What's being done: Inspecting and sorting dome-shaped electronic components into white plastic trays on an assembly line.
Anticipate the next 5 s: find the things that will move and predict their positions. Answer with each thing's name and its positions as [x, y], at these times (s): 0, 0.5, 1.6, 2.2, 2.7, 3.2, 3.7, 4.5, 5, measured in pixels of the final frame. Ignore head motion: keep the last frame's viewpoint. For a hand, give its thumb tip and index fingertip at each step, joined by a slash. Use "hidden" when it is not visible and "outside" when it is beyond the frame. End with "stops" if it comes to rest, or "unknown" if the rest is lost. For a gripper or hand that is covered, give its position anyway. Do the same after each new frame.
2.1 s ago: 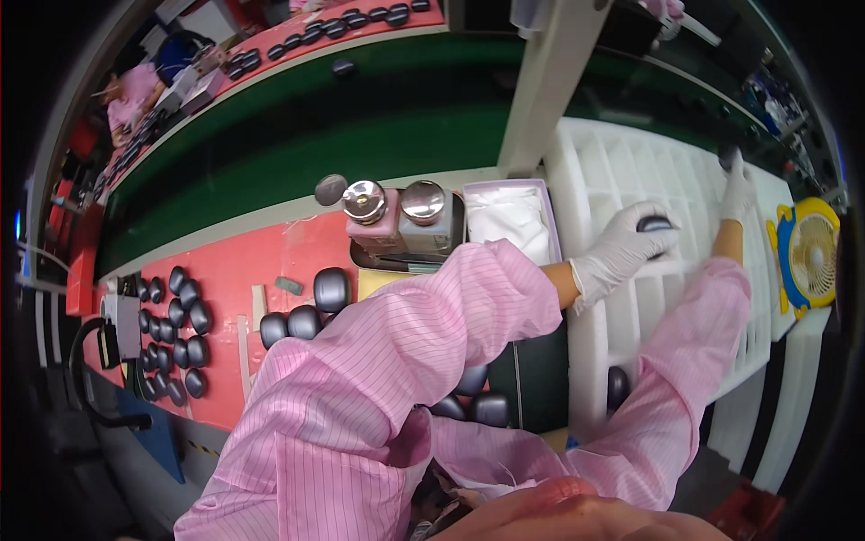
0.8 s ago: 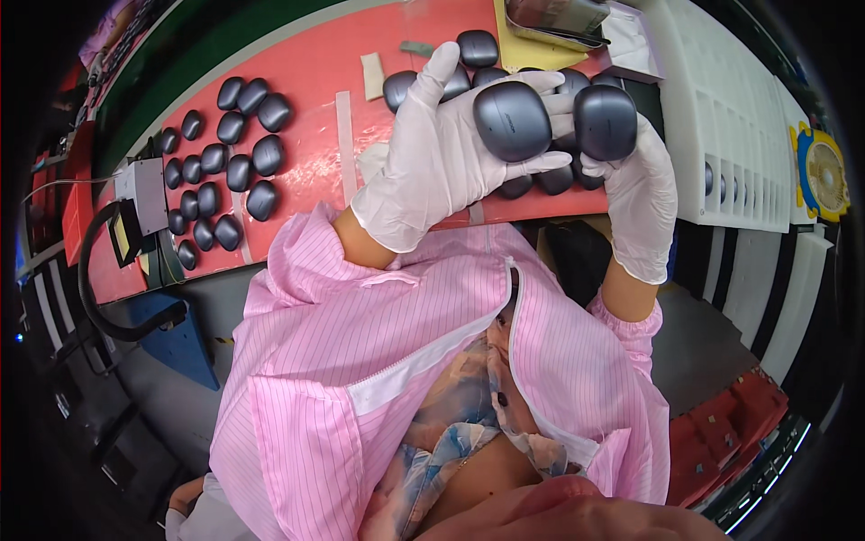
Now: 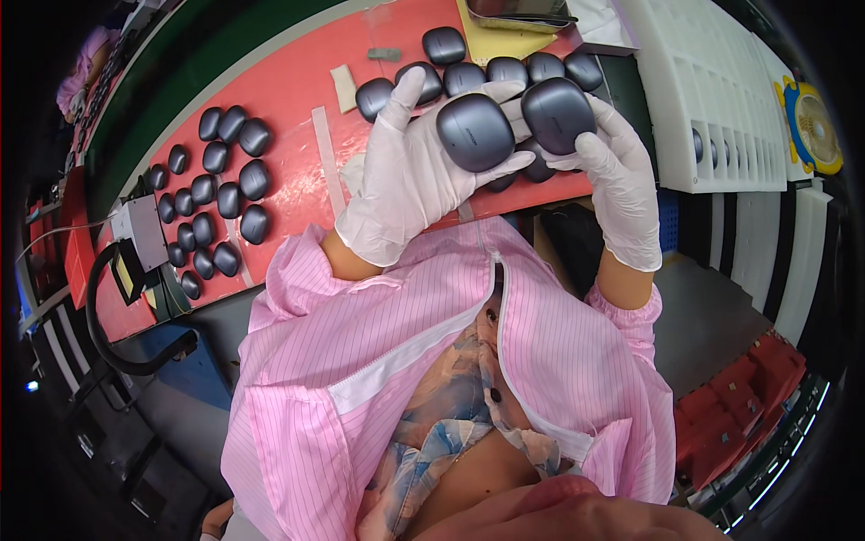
dark grey earbud case: [474, 131] [498, 136] [515, 130] [758, 170] [732, 134] [705, 104] stops
dark grey earbud case: [557, 115] [560, 136] [550, 169] [745, 172] [708, 106] hidden hidden hidden hidden
dark grey earbud case: hidden hidden hidden hidden hidden hidden hidden [746, 42] [708, 109]
left hand: [419, 64]/[512, 87] [545, 141]/[541, 113] [523, 118]/[539, 90] [664, 175]/[682, 128] [681, 129]/[712, 84] [691, 133]/[700, 95] [693, 134]/[695, 91] [696, 136]/[702, 94] [719, 85]/[719, 98]
right hand: [586, 129]/[562, 99] [561, 169]/[563, 117] [571, 182]/[542, 124] [746, 180]/[745, 173] [683, 107]/[693, 97] [781, 83]/[780, 83] [744, 51]/[748, 53] [765, 58]/[749, 54] [702, 124]/[732, 107]

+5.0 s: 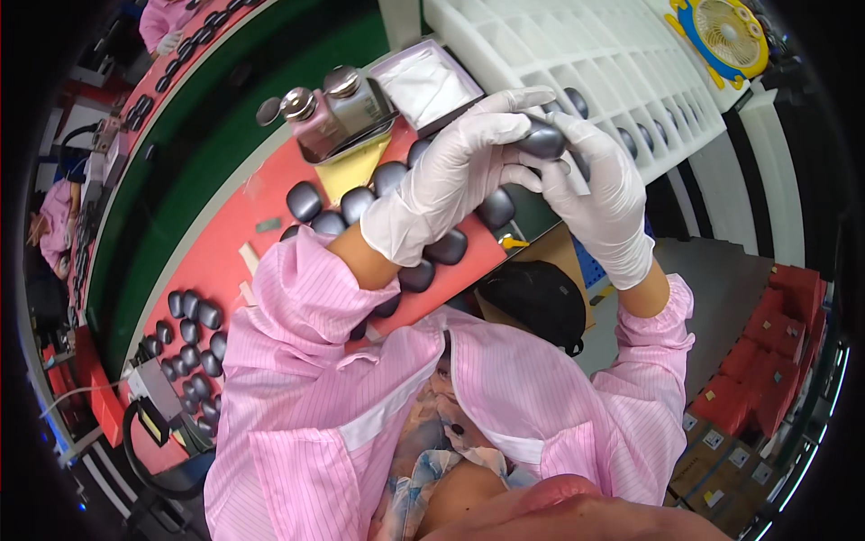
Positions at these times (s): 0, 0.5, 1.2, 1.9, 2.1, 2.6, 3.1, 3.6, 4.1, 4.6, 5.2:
dark grey earbud case: [576, 103] [576, 103] [576, 103] [576, 103] [576, 103] [576, 103] [576, 103] [571, 95] [721, 86] hidden hidden
dark grey earbud case: [541, 138] [437, 225] [334, 229] [281, 205] [307, 201] [277, 221] stops
left hand: [520, 114]/[555, 110] [463, 275]/[440, 154] [274, 313]/[248, 288] [250, 203]/[240, 178] [292, 213]/[283, 185] [262, 237]/[243, 209] [267, 230]/[248, 199] [284, 240]/[267, 202] [260, 245]/[246, 215] [274, 258]/[255, 224] [264, 379]/[234, 365]
right hand: [547, 157]/[565, 117] [472, 234]/[464, 183] [335, 251]/[327, 214] [277, 210]/[287, 193] [315, 208]/[305, 188] [691, 157]/[696, 149] [692, 90]/[701, 107] [566, 110]/[577, 111] [721, 84]/[729, 86] [701, 99]/[705, 99] [394, 228]/[367, 216]

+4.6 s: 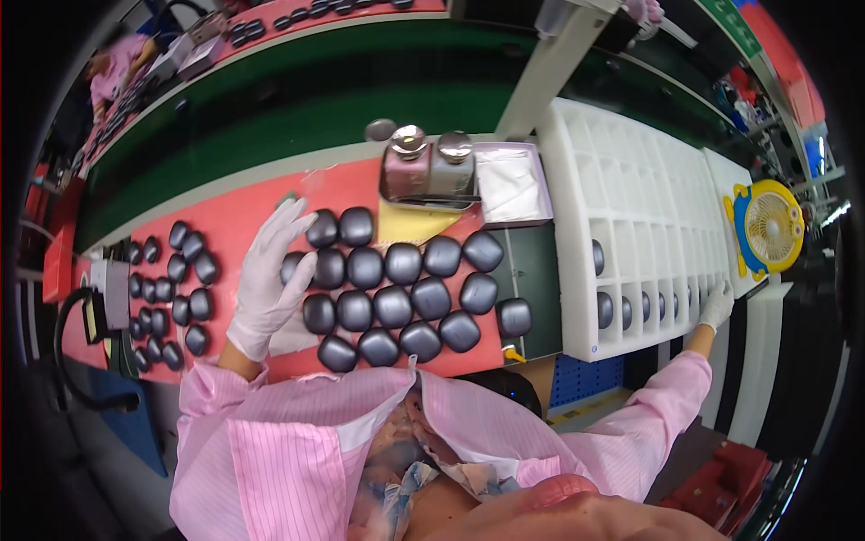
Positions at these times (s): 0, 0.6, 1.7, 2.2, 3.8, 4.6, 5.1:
dark grey earbud case: hidden hidden [260, 93] [193, 312] [227, 364] [196, 403] [162, 384]
white wiping cloth: [291, 335] [291, 335] [291, 335] [291, 335] [270, 336] [335, 298] [311, 307]
left hand: [309, 259]/[311, 218] [232, 355]/[211, 326] [264, 103]/[253, 89] [211, 334]/[175, 293] [228, 382]/[229, 359] [183, 404]/[201, 378] [150, 382]/[157, 374]
right hand: [723, 280]/[726, 281] [435, 296]/[419, 274] [362, 365]/[372, 347] [234, 341]/[248, 292] [219, 370]/[214, 346] [288, 322]/[284, 317] [282, 317]/[273, 294]

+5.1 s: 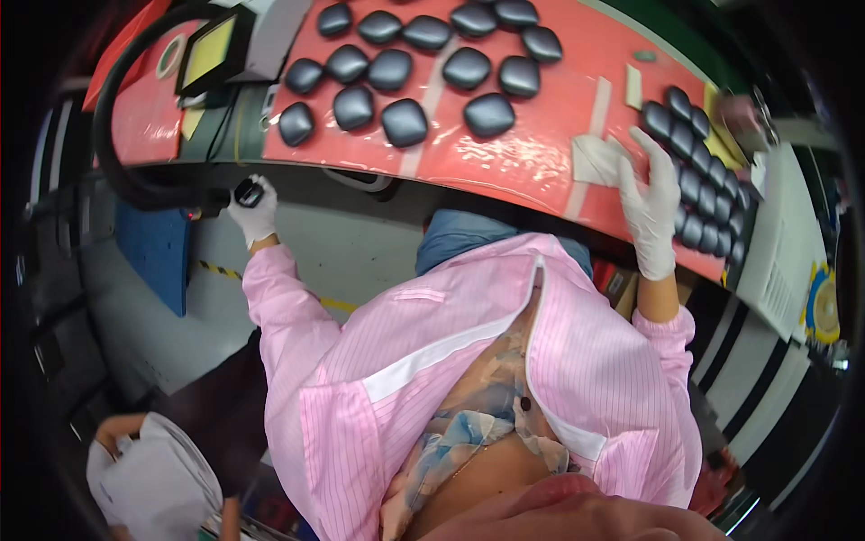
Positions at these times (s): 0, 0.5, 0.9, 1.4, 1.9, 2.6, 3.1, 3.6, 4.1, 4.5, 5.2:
dark grey earbud case: [249, 193] [296, 216] [514, 144] [571, 159] [573, 179] [584, 197] [595, 196] [577, 190] [561, 169] [575, 168] [558, 177]
white wiping cloth: [597, 160] [722, 130] [766, 118] [604, 149] [605, 173] [596, 202] [596, 207] [581, 186] [551, 192] [562, 201] [625, 189]
left hand: [230, 189]/[247, 179] [272, 206]/[297, 191] [480, 85]/[539, 106] [544, 92]/[599, 126] [555, 121]/[600, 156] [572, 133]/[619, 161] [613, 212]/[608, 166] [569, 170]/[597, 151] [529, 140]/[575, 135] [558, 158]/[582, 133] [520, 127]/[577, 151]
right hand: [628, 160]/[636, 134] [728, 149]/[729, 136] [770, 124]/[768, 113] [623, 181]/[615, 161] [620, 204]/[613, 184] [625, 213]/[631, 198] [612, 209]/[609, 205] [598, 205]/[588, 187] [566, 212]/[562, 193] [576, 210]/[578, 195] [618, 197]/[622, 177]

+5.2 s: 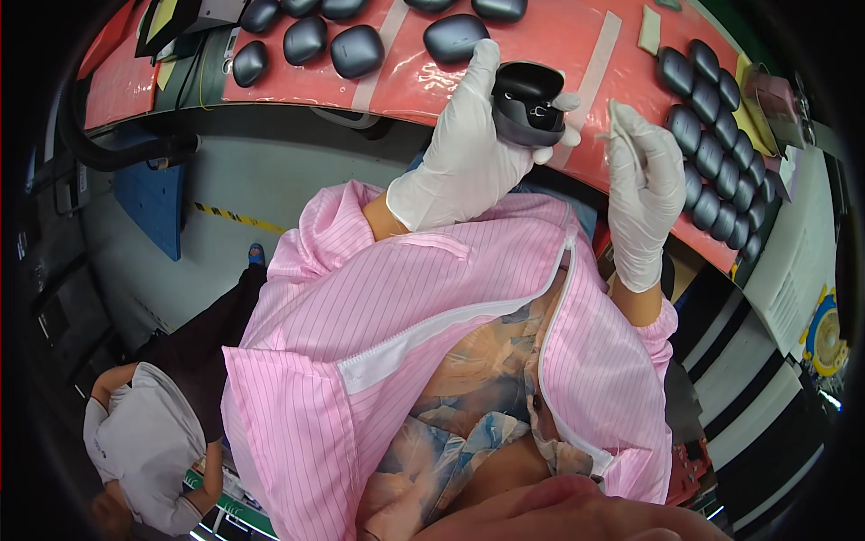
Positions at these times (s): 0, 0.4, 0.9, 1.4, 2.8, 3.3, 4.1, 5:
dark grey earbud case: [528, 107] [520, 122] [511, 111] [517, 116] [527, 126] [522, 116] [516, 121] [646, 160]
white wiping cloth: [620, 133] [560, 118] [569, 96] [577, 95] [599, 76] [532, 116] [535, 76] [599, 48]
left hand: [478, 46]/[555, 78] [484, 56]/[548, 103] [457, 52]/[540, 98] [484, 55]/[536, 102] [520, 77]/[572, 107] [534, 153]/[530, 50] [515, 168]/[527, 30] [585, 151]/[588, 106]
right hand: [610, 141]/[615, 116] [586, 125]/[568, 105] [587, 111]/[583, 79] [594, 115]/[585, 97] [579, 157]/[609, 86] [557, 148]/[528, 127] [567, 108]/[550, 73] [645, 166]/[668, 137]

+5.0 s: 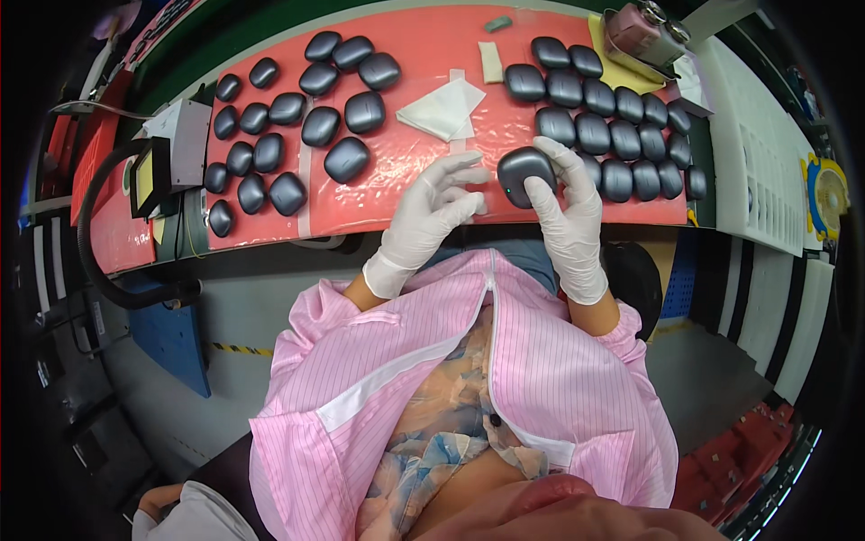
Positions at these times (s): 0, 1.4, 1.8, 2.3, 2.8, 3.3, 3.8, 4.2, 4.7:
dark grey earbud case: [526, 176] [635, 171] [765, 164] hidden hidden hidden hidden hidden hidden
left hand: [475, 198]/[467, 159] [494, 171]/[475, 122] [482, 154]/[473, 123] [487, 158]/[487, 135] [490, 165]/[494, 140] unknown
right hand: [526, 182]/[536, 145] [639, 184]/[647, 132] [764, 160]/[770, 156] [746, 154]/[747, 151] [759, 158]/[760, 145] [642, 172]/[669, 157] [639, 193]/[673, 182] [639, 176]/[662, 162] [645, 174]/[667, 163]

